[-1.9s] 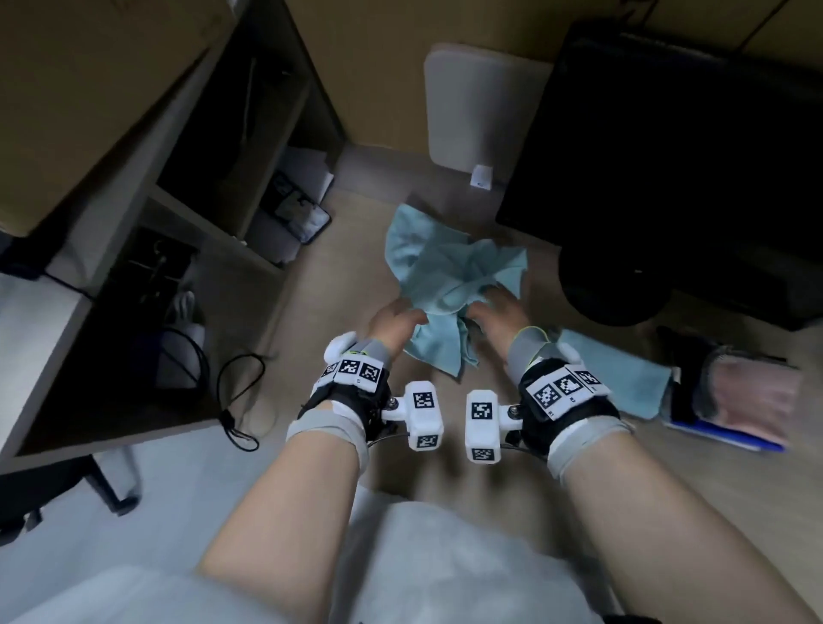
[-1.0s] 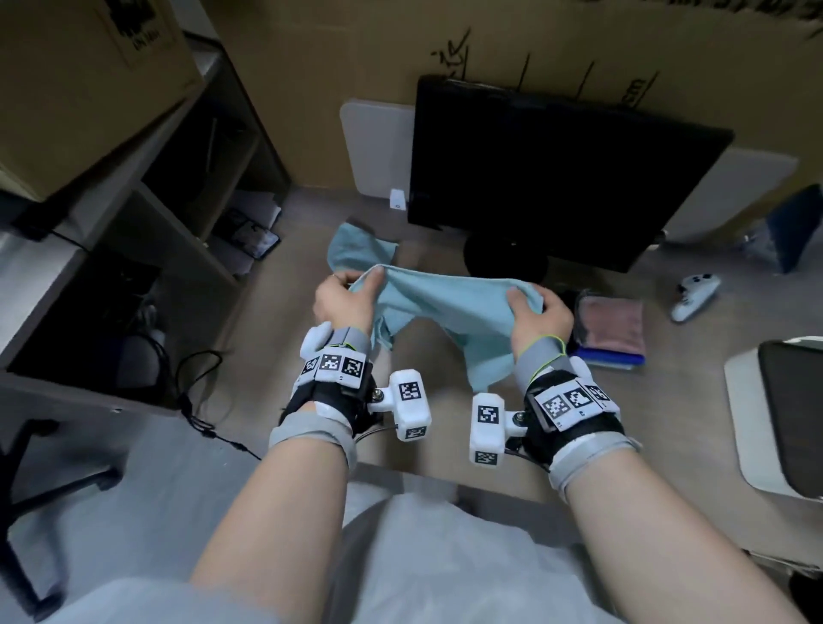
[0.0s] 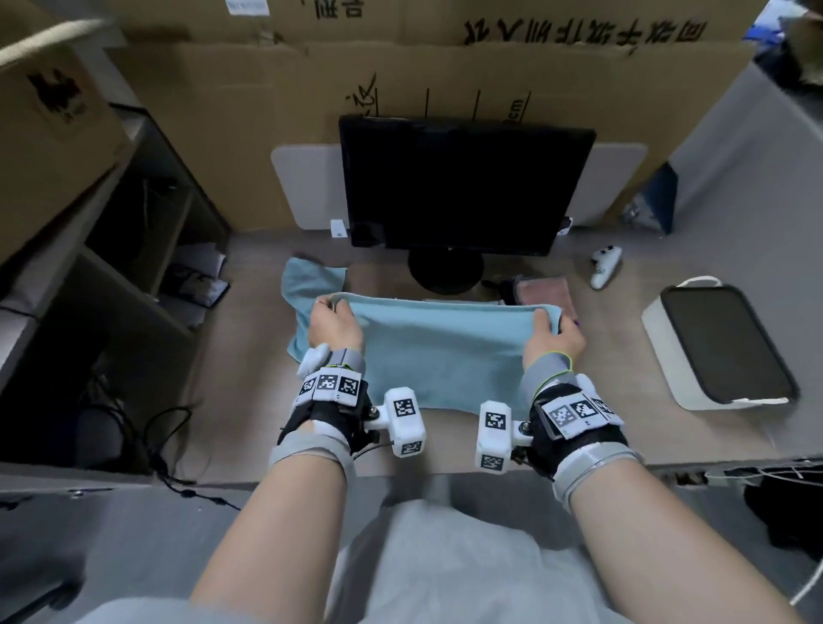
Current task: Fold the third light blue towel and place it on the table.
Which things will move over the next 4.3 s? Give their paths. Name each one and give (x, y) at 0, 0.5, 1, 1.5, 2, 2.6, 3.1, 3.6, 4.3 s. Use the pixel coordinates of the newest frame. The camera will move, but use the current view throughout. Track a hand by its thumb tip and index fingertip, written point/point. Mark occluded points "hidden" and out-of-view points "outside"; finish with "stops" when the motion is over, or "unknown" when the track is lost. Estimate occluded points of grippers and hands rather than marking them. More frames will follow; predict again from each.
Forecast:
light blue towel: (441, 350) (467, 357) (512, 289) (492, 412) (494, 433) (489, 418) (481, 416) (480, 414) (479, 404)
left hand: (336, 301)/(337, 300) (360, 306)/(364, 316) (381, 257)/(394, 265) (393, 413)/(399, 420) (396, 423)/(405, 434) (399, 383)/(405, 393) (393, 378)/(394, 388) (400, 375)/(394, 383) (419, 383)/(408, 378)
right hand: (542, 312)/(538, 322) (573, 329)/(562, 340) (619, 271)/(625, 275) (589, 429)/(583, 432) (587, 432)/(579, 444) (567, 391)/(563, 405) (558, 383)/(552, 393) (553, 389)/(555, 383) (529, 389)/(542, 379)

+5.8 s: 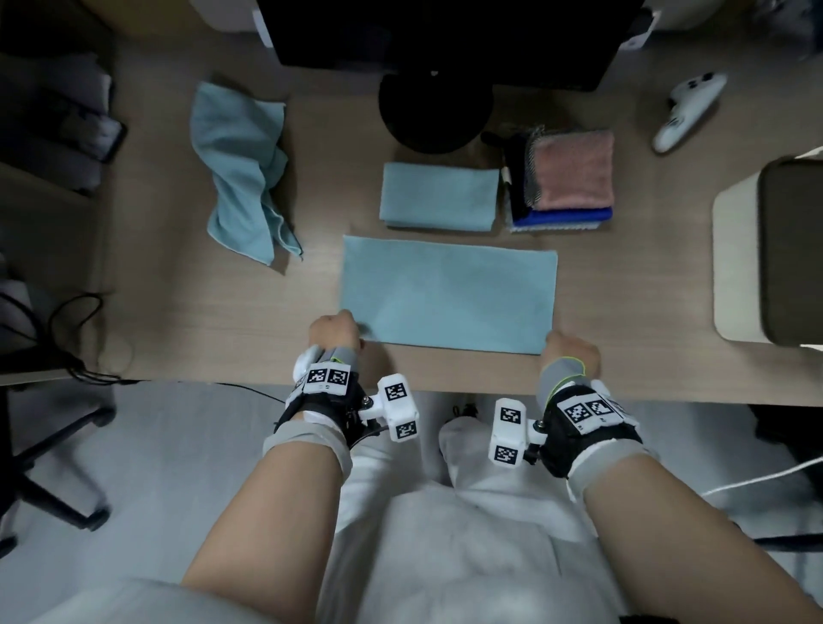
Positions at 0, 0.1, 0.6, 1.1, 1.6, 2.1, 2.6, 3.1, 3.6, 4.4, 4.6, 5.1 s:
light blue towel: (449, 295) (448, 296) (448, 292) (448, 290) (448, 293) (400, 287) (392, 281) (393, 290) (399, 295) (397, 294) (398, 295) (415, 308)
left hand: (346, 315)/(355, 322) (367, 310)/(373, 313) (444, 299)/(447, 297) (447, 304)/(447, 301) (459, 318)/(462, 321) (366, 290)/(371, 290) (351, 281)/(351, 290) (354, 294)/(340, 288) (368, 315)/(366, 301) (340, 287)/(343, 276) (345, 304)/(345, 302) (377, 327)/(362, 311)
right hand: (549, 335)/(543, 349) (545, 324)/(551, 334) (521, 294)/(530, 314) (519, 287)/(528, 298) (516, 296)/(523, 281) (391, 282)/(403, 275) (367, 282)/(363, 273) (426, 305)/(425, 304) (434, 328)/(440, 312) (442, 296)/(467, 283) (415, 312)/(435, 326) (436, 336)/(447, 326)

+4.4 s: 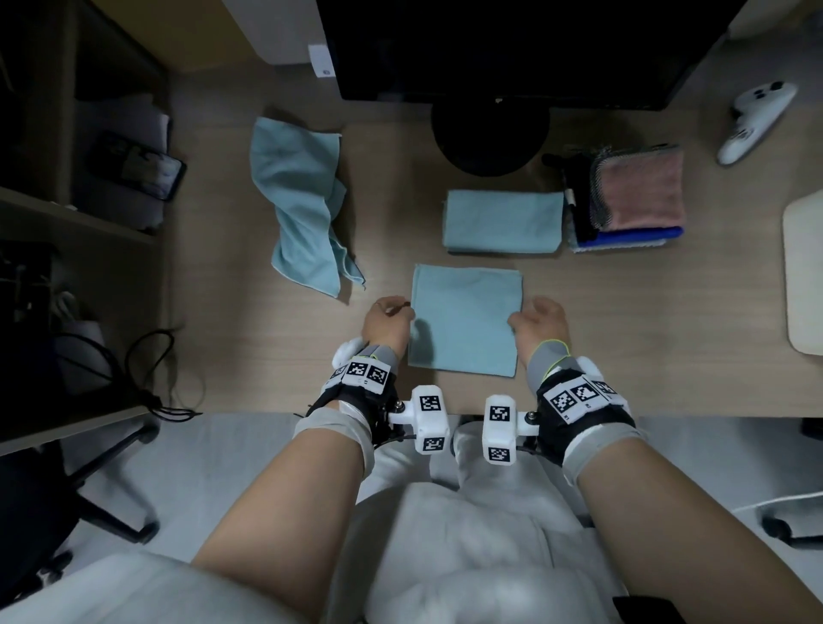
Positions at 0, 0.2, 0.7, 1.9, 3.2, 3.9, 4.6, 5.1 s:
light blue towel: (465, 320) (466, 321) (486, 335) (499, 348) (565, 270) (528, 221) (513, 207) (506, 211)
left hand: (410, 316)/(410, 304) (415, 332)/(411, 328) (450, 356)/(432, 339) (467, 336)/(451, 338) (502, 246)/(510, 244) (484, 204)/(475, 209) (449, 185)/(448, 178) (486, 201)/(490, 196)
right hand: (513, 321)/(533, 304) (487, 339)/(501, 348) (510, 363)/(517, 350) (536, 348)/(537, 349) (627, 240)/(613, 251) (587, 212)/(581, 211) (578, 190)/(574, 181) (530, 213)/(527, 208)

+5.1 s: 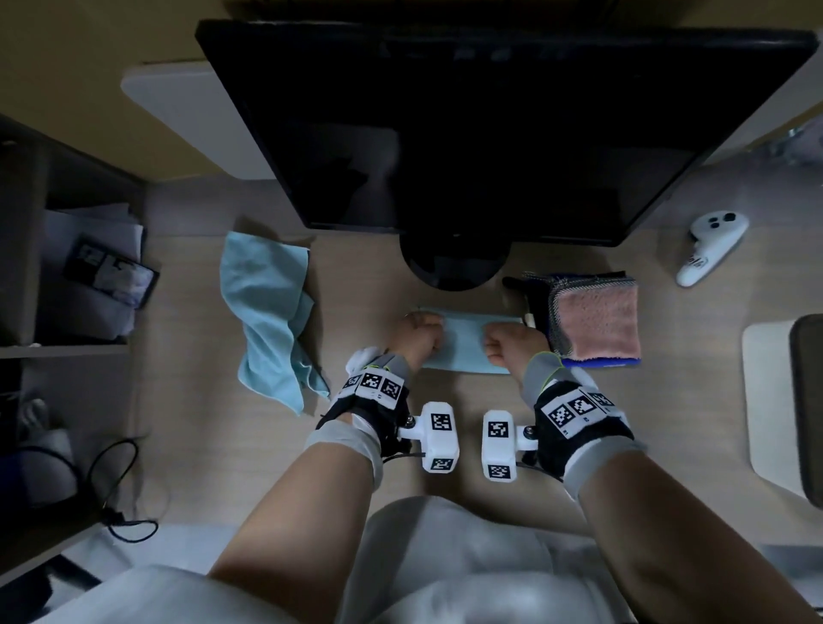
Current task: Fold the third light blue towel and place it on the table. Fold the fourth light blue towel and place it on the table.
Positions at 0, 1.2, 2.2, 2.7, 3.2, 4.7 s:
light blue towel: (270, 319) (268, 312) (291, 337) (412, 450) (430, 464) (409, 402)
left hand: (442, 337)/(448, 327) (316, 410)/(316, 388) (270, 411)/(292, 386) (382, 541)/(354, 494) (374, 561)/(401, 542) (166, 449)/(176, 411)
right hand: (491, 335)/(486, 334) (386, 381)/(382, 364) (303, 436)/(308, 390) (412, 528)/(410, 529) (430, 559)/(445, 535) (562, 485)/(550, 493)

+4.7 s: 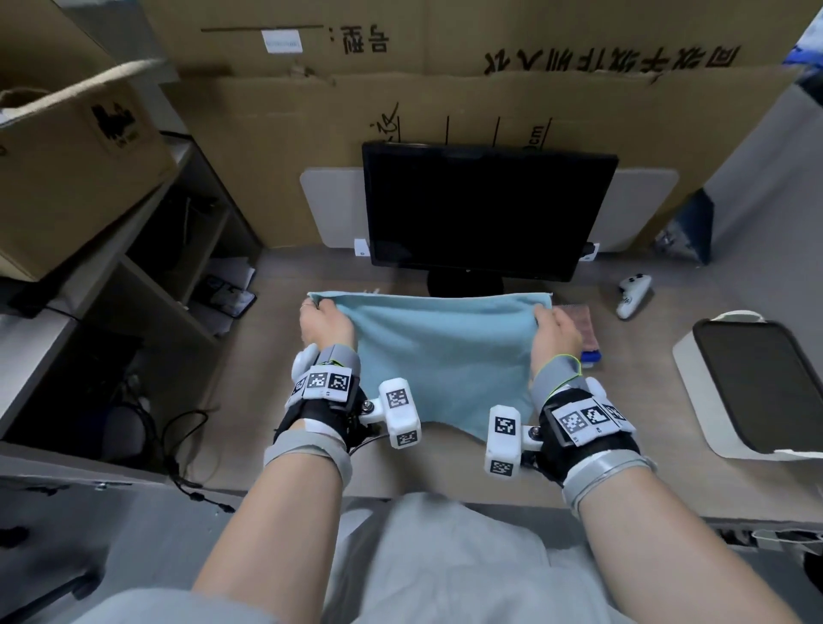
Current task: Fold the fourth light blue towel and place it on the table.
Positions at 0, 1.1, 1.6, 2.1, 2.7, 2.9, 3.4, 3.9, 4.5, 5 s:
light blue towel: (440, 354) (443, 443) (442, 429) (442, 426) (439, 419) (440, 421) (446, 419) (444, 421) (444, 405) (445, 405)
left hand: (319, 298)/(318, 293) (345, 436)/(355, 453) (361, 394)/(368, 402) (361, 376)/(365, 385) (359, 375)/(362, 381) (362, 372)/(364, 383) (368, 371)/(368, 370) (384, 388)/(382, 381) (380, 383)/(381, 370) (411, 431)/(417, 429)
right hand: (536, 305)/(532, 319) (538, 449)/(531, 458) (520, 403)/(516, 415) (520, 401)/(522, 409) (521, 397)/(518, 409) (522, 395)/(518, 408) (521, 400)/(525, 399) (502, 406)/(501, 398) (500, 395)/(509, 386) (467, 433)/(461, 436)

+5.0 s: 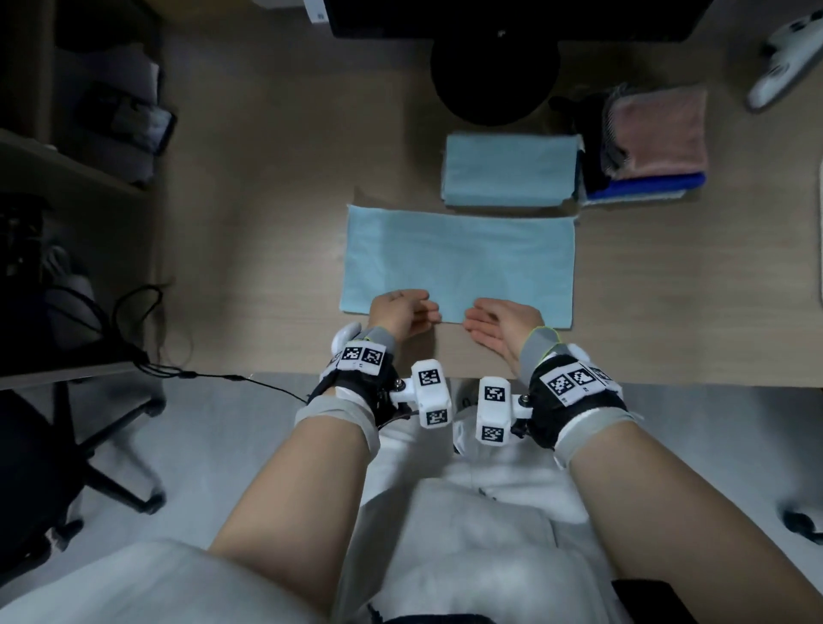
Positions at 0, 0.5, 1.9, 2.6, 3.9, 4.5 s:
light blue towel: (459, 266) (452, 268) (433, 276) (402, 273) (430, 285) (439, 303)
left hand: (414, 302)/(422, 299) (370, 270)/(377, 273) (398, 253)/(406, 259) (362, 255)/(372, 238) (405, 300)/(387, 316) (380, 297)/(400, 312)
right hand: (489, 303)/(480, 306) (559, 283)/(558, 295) (431, 259)/(446, 246) (391, 266)/(387, 255) (466, 306)/(466, 303) (501, 332)/(479, 330)

